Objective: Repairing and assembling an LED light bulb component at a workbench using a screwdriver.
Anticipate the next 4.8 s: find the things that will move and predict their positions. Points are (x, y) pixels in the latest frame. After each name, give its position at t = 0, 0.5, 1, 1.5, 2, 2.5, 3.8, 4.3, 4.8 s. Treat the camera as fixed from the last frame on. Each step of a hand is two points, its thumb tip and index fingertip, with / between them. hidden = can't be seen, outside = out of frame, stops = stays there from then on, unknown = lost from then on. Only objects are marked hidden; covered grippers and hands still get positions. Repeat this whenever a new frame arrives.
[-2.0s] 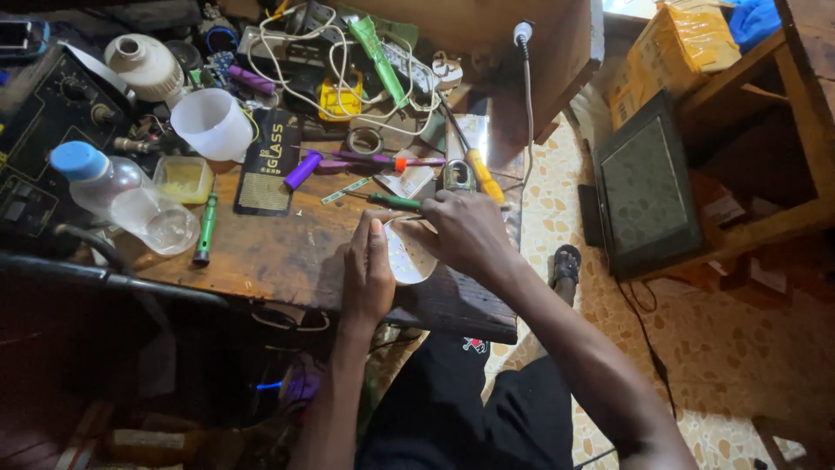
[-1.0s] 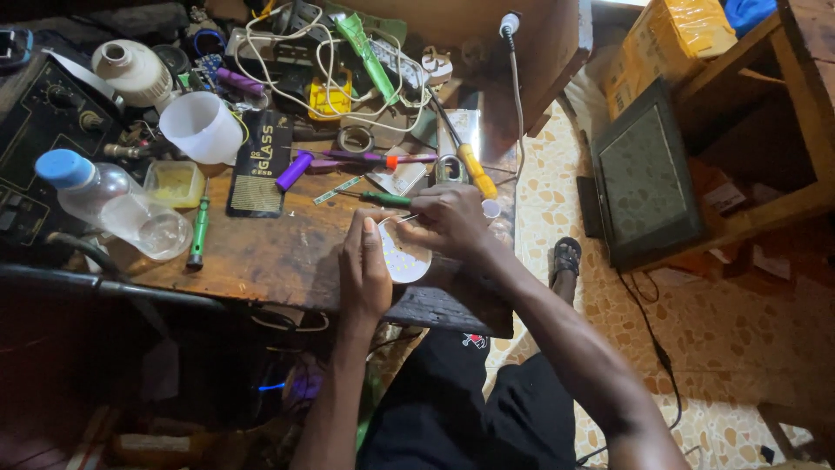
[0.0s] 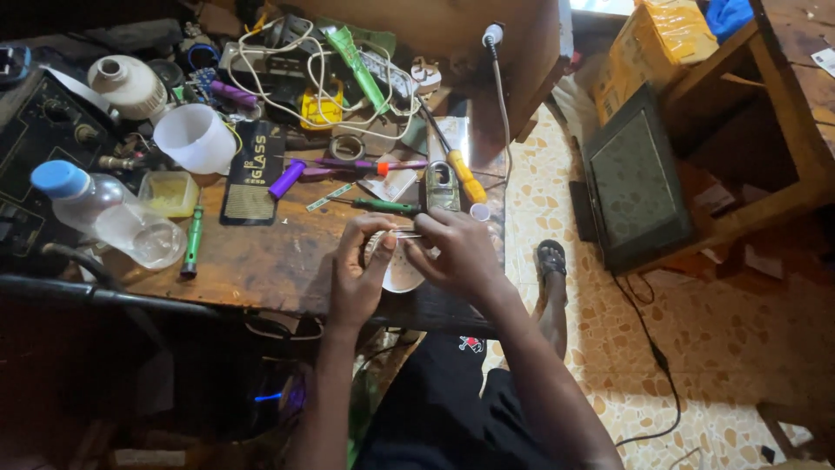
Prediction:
thin metal prying tool: (412, 235) (428, 235) (428, 242) (442, 237) (435, 278) (431, 272) (428, 264) (425, 255) (423, 250)
left hand: (391, 233)/(393, 227) (360, 228)/(374, 247) (337, 223)/(335, 232) (349, 243)/(384, 221) (378, 235)/(392, 224) (396, 232)/(398, 232) (375, 231)/(376, 230) (376, 231)/(378, 228) (359, 233)/(370, 229)
right hand: (405, 243)/(427, 247) (422, 247)/(424, 227) (420, 245)/(421, 233) (439, 245)/(438, 232) (430, 291)/(437, 283) (431, 284)/(437, 282) (426, 271)/(425, 263) (420, 264)/(424, 260) (423, 257)/(424, 255)

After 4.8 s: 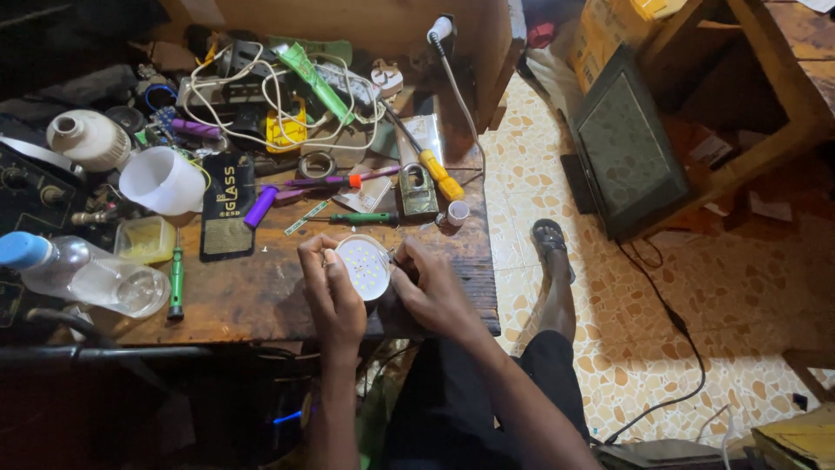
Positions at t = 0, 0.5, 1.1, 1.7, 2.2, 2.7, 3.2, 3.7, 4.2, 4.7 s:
thin metal prying tool: (395, 261) (398, 258) (401, 260) (392, 258) (398, 258) (399, 262) (395, 259) (389, 254) (385, 245) (371, 236)
left hand: (323, 256)/(336, 250) (326, 253)/(335, 249) (341, 254)/(345, 251) (321, 258)/(333, 255) (327, 256)/(337, 254) (329, 257)/(338, 256) (333, 259)/(341, 253) (329, 260)/(336, 252) (331, 262)/(334, 255) (319, 263)/(328, 252)
right hand: (396, 268)/(396, 266) (397, 265)/(398, 264) (400, 267)/(402, 265) (391, 260)/(397, 261) (394, 263)/(400, 261) (402, 267)/(404, 267) (395, 262)/(396, 262) (384, 263)/(387, 259) (373, 248)/(386, 245) (358, 246)/(382, 252)

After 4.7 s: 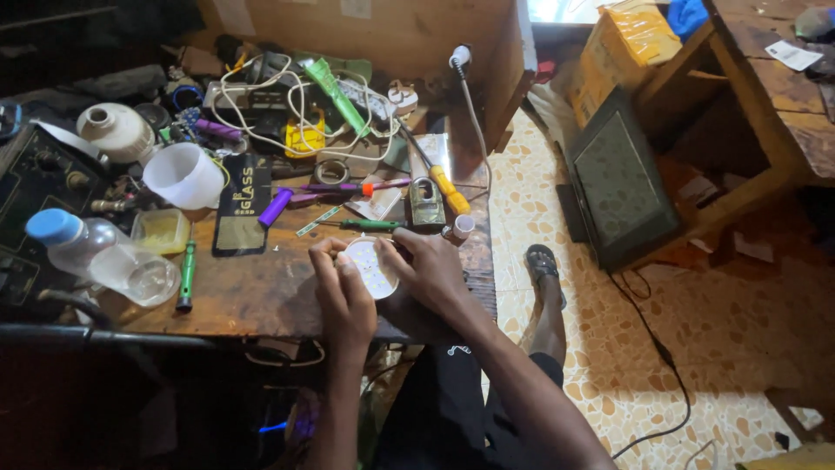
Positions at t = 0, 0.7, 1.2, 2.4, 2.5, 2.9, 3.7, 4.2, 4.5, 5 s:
white LED bulb body with exposed LED board: (370, 266) (377, 271) (375, 272) (384, 273) (386, 272) (380, 275) (390, 261) (394, 270) stops
thin metal prying tool: (389, 239) (393, 241) (397, 250) (402, 261) (398, 262) (407, 256) (421, 247) (425, 270) (421, 263) (419, 258)
left hand: (341, 259)/(349, 250) (344, 259)/(356, 249) (343, 260)/(356, 251) (383, 259)/(386, 238) (388, 258)/(390, 259) (352, 249)/(366, 262) (389, 252)/(377, 233) (394, 263)/(394, 235) (396, 258)/(396, 234) (385, 255)/(395, 237)
right hand: (376, 248)/(396, 256) (393, 227)/(388, 243) (392, 249)/(390, 248) (396, 275)/(400, 263) (392, 280)/(395, 263) (400, 263)/(402, 244) (420, 253)/(408, 244) (426, 279)/(425, 277) (418, 274)/(421, 267) (413, 271)/(418, 262)

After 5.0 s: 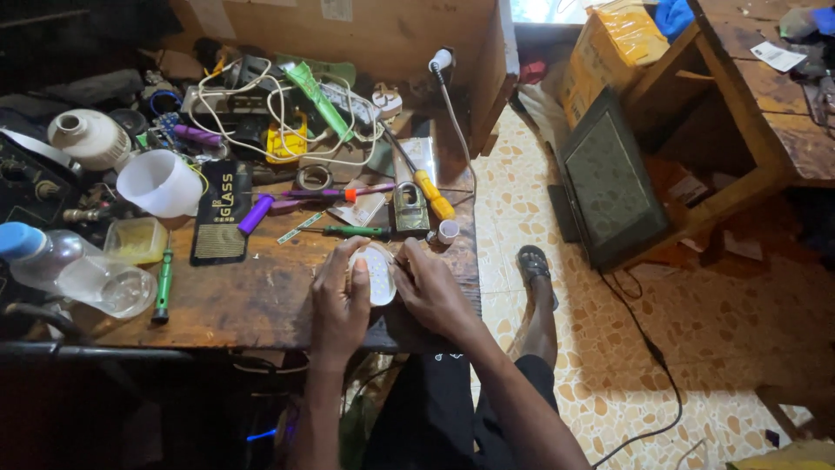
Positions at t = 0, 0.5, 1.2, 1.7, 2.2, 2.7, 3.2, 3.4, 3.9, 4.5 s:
thin metal prying tool: (398, 261) (398, 265) (394, 264) (394, 244) (389, 242) (395, 260) (402, 279) (401, 278) (399, 273) (400, 263)
left hand: (359, 261)/(371, 241) (361, 258)/(369, 239) (352, 260)/(369, 238) (350, 260)/(366, 239) (359, 262)/(373, 243) (364, 260)/(369, 241) (384, 285)/(375, 241) (374, 279)/(373, 242) (368, 264)/(370, 242) (356, 261)/(368, 248)
right hand: (392, 275)/(398, 266) (395, 277)/(399, 268) (388, 272)/(396, 269) (387, 260)/(391, 258) (381, 266)/(391, 259) (422, 290)/(416, 271) (398, 292)/(405, 285) (400, 292)/(403, 286) (398, 284)/(399, 279) (400, 273)/(393, 265)

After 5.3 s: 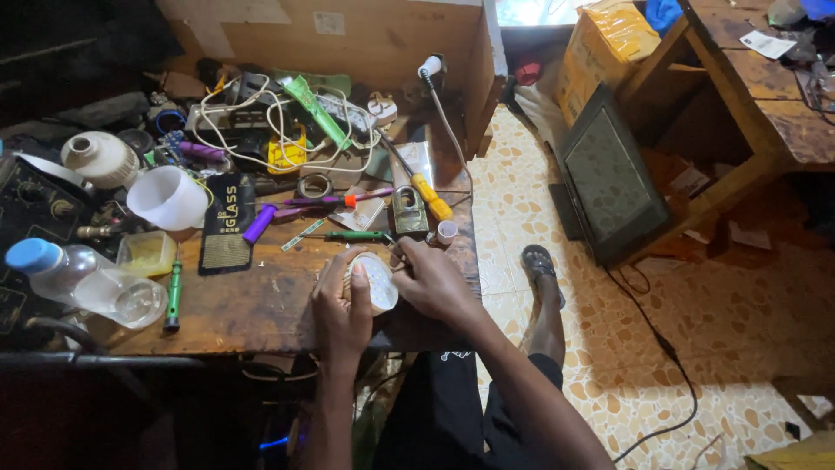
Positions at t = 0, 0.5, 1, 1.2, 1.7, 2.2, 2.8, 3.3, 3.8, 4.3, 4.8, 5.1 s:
thin metal prying tool: (391, 243) (404, 264) (394, 248) (414, 243) (408, 301) (400, 296) (396, 300) (392, 300) (401, 296) (399, 298) (403, 297) (408, 293)
left hand: (355, 266)/(367, 249) (353, 263)/(366, 250) (354, 263)/(366, 249) (348, 269)/(364, 248) (333, 263)/(372, 255) (332, 255)/(371, 257) (331, 263)/(372, 256) stops
right hand: (392, 273)/(395, 265) (406, 275)/(403, 256) (398, 278)/(393, 271) (415, 263)/(405, 251) (414, 307)/(427, 312) (390, 302)/(412, 298) (396, 306)/(406, 300) (392, 309)/(400, 304) (397, 300)/(415, 288) (396, 310)/(413, 298) (400, 308)/(413, 292) (408, 299)/(421, 286)

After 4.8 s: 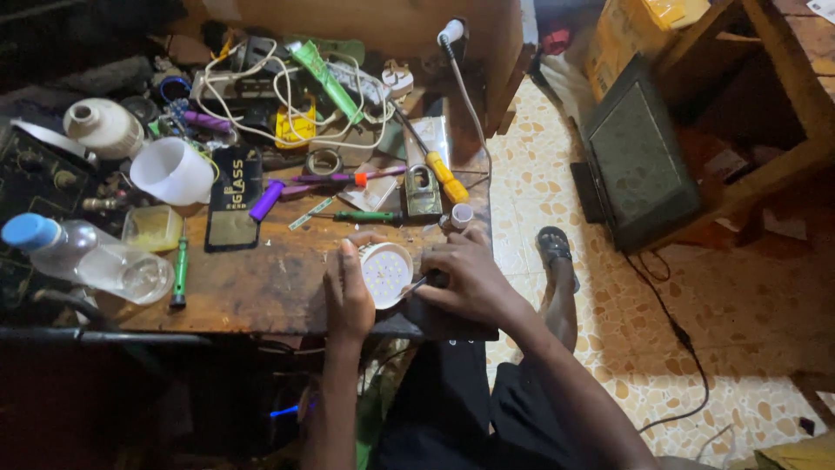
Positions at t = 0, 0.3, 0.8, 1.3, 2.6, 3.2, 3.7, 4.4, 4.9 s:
thin metal prying tool: (415, 285) (421, 281) (414, 288) (435, 266) (393, 259) (388, 249) (389, 254) (395, 250) (400, 246)
left hand: (341, 247)/(382, 242) (342, 247)/(383, 242) (343, 249)/(381, 242) (376, 256)/(380, 244) (369, 241)/(385, 224) (346, 244)/(374, 232) (347, 250)/(378, 238) (356, 255)/(358, 238) (352, 257)/(365, 244)
right hand: (412, 296)/(426, 280) (420, 287)/(435, 273) (413, 295)/(430, 283) (432, 272)/(437, 268) (392, 273)/(398, 268) (381, 257)/(391, 261) (389, 258)/(394, 262) (395, 254)/(396, 256) (400, 246)/(398, 242)

